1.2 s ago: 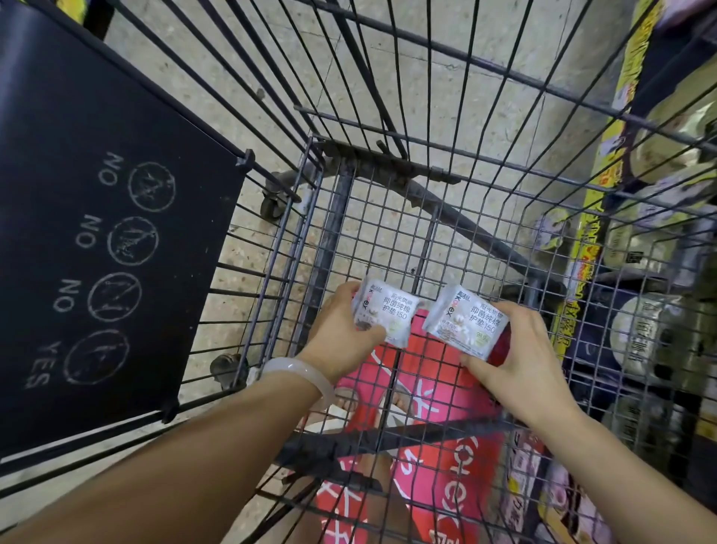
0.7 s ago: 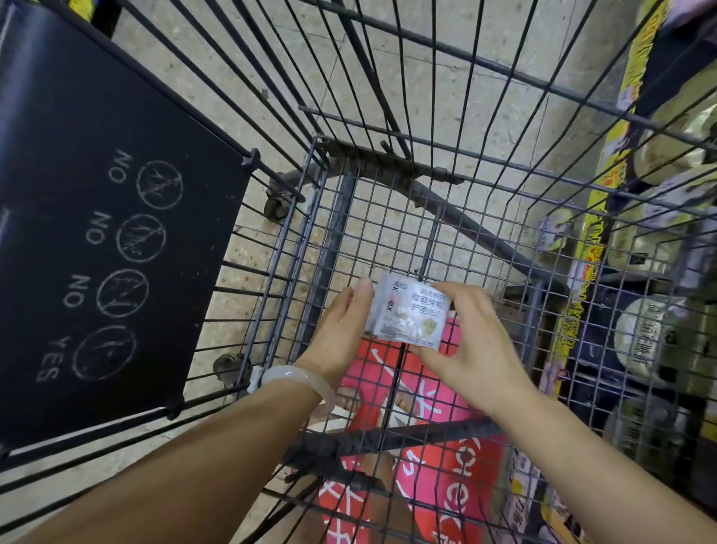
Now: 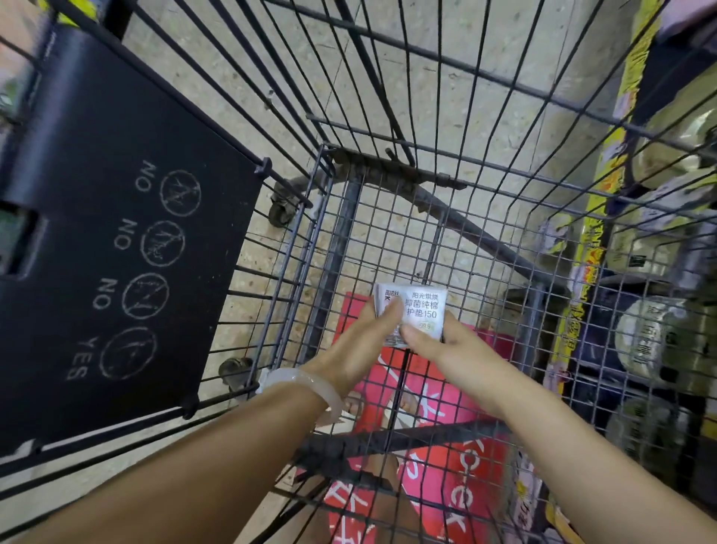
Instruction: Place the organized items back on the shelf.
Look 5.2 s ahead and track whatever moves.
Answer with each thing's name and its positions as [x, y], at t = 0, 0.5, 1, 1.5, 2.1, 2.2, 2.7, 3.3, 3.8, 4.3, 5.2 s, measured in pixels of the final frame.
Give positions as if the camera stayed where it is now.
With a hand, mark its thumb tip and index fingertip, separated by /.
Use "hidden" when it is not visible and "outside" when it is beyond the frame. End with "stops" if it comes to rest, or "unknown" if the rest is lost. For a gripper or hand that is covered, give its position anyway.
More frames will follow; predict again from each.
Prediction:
small white Kotex liner pack: [411, 314] outside hidden hidden hidden hidden hidden hidden hidden hidden hidden
left hand: [405, 297]/[409, 301] outside/[633, 188] unknown

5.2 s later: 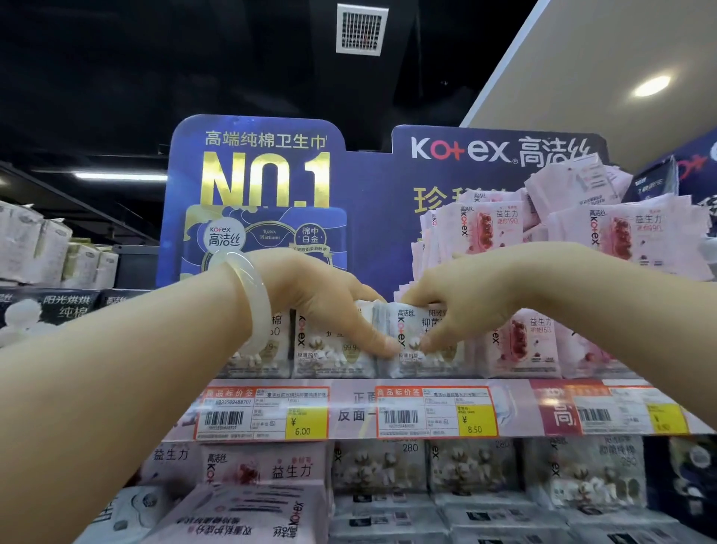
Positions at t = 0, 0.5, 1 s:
left hand: [402, 352]/[396, 323] [415, 336]/[371, 326] [409, 333]/[369, 294]

